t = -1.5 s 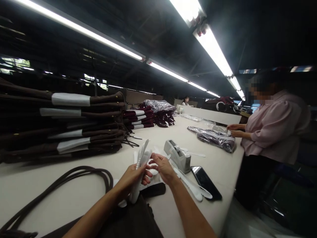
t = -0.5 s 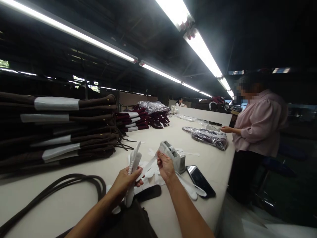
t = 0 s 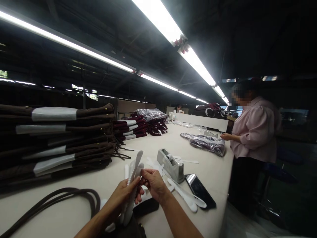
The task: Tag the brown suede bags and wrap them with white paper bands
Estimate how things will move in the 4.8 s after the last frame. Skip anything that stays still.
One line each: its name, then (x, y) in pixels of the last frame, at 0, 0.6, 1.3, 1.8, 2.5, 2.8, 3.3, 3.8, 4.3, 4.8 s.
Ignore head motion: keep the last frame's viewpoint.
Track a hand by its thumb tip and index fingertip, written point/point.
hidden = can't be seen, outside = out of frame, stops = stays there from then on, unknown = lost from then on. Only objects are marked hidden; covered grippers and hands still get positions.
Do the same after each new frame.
bunch of white paper strips: (131, 188) (133, 188) (135, 181) (131, 186) (131, 182) (132, 178) (127, 179) (125, 178) (128, 177) (132, 176)
left hand: (143, 177)/(143, 185) (144, 180)/(146, 187) (145, 182)/(143, 182) (143, 182)/(138, 188) (136, 176)/(139, 188) (142, 179)/(141, 180) (133, 170)/(136, 178) (131, 171)/(132, 176) (136, 176)/(135, 176) (140, 179)/(136, 180)
right hand: (140, 171)/(140, 179) (142, 171)/(142, 176) (145, 167)/(146, 173) (144, 170)/(140, 165) (141, 174)/(140, 176) (142, 170)/(143, 177) (155, 164)/(161, 155) (135, 208)/(140, 213) (138, 171)/(136, 178) (139, 173)/(142, 180)

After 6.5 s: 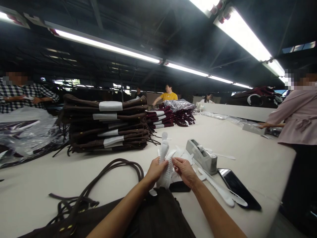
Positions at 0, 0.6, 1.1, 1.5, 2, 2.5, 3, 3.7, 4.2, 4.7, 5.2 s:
white paper strip: hidden hidden (176, 172) (175, 168) (177, 173) (186, 165) hidden hidden hidden hidden hidden
white paper strip: hidden hidden hidden hidden hidden hidden (173, 170) (172, 171) (179, 173) hidden hidden
left hand: (170, 161)/(168, 161) (173, 161)/(171, 161) (171, 159)/(168, 162) (173, 160)/(170, 162) (173, 160)/(170, 163) (166, 154)/(163, 159) (175, 161)/(170, 162) (175, 162)/(170, 165) (177, 165)/(172, 166) (173, 161)/(171, 161) (175, 161)/(171, 164)
right hand: (172, 159)/(171, 163) (172, 158)/(168, 161) (175, 157)/(175, 162) (174, 156)/(172, 161) (175, 157)/(172, 164) (182, 154)/(182, 158) (172, 159)/(171, 162) (172, 160)/(171, 163) (176, 156)/(178, 163) unknown

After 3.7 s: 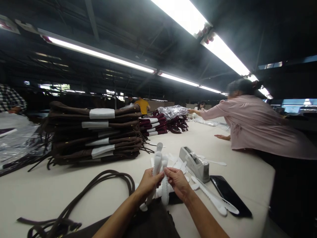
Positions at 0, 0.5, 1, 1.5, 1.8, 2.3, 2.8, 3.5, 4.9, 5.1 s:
bunch of white paper strips: (156, 172) (159, 173) (154, 171) (157, 173) (157, 171) (161, 173) (150, 171) (159, 175) (162, 177) (162, 177)
white paper strip: (164, 181) (172, 183) hidden hidden hidden hidden hidden hidden hidden hidden
left hand: (167, 172)/(162, 175) (170, 174)/(165, 176) (165, 171)/(163, 170) (167, 171)/(164, 174) (166, 168)/(164, 174) (171, 172)/(167, 175) (161, 166)/(157, 169) (171, 176)/(167, 177) (170, 174)/(167, 181) (170, 174)/(168, 181)
right hand: (164, 169)/(163, 173) (168, 165)/(171, 172) unknown

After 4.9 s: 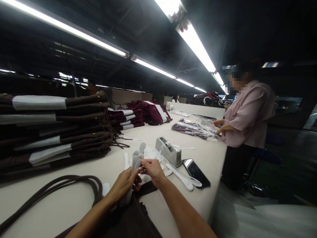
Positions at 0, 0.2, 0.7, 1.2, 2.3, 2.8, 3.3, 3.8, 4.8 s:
bunch of white paper strips: (134, 172) (134, 172) (131, 172) (127, 172) (130, 171) (127, 176) (133, 168) (125, 173) (129, 169)
left hand: (143, 167)/(140, 174) (142, 167)/(141, 174) (140, 164)/(137, 171) (136, 164)/(135, 166) (143, 167)/(139, 166) (140, 167)/(138, 169) (142, 170)/(139, 167) (138, 167)/(136, 164) (137, 168)/(136, 171)

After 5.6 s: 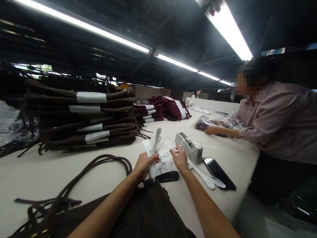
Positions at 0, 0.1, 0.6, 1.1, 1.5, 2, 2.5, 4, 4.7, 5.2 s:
right hand: (169, 149)/(170, 148) (166, 149)/(165, 149) (161, 154)/(161, 155) (171, 150)/(173, 149) (160, 154)/(158, 155) (167, 150)/(168, 152) (165, 150)/(164, 153) (166, 150)/(165, 156) unknown

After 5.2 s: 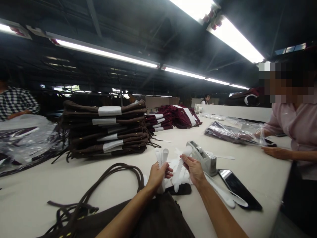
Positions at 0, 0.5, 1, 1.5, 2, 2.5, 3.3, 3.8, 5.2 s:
white paper strip: (180, 166) (178, 174) hidden hidden hidden hidden hidden hidden hidden
left hand: (170, 161)/(168, 166) (177, 171)/(173, 173) (172, 167)/(170, 169) (174, 165)/(172, 170) (174, 162)/(175, 171) (173, 162)/(172, 170) (173, 162)/(174, 168) (165, 158)/(167, 163) (174, 162)/(173, 169)
right hand: (181, 155)/(180, 157) (171, 162)/(173, 169) (183, 157)/(186, 157) (173, 163)/(171, 164) (177, 158)/(176, 161) (175, 158)/(175, 168) (173, 160)/(176, 168) (182, 159)/(185, 159) (174, 159)/(175, 168)

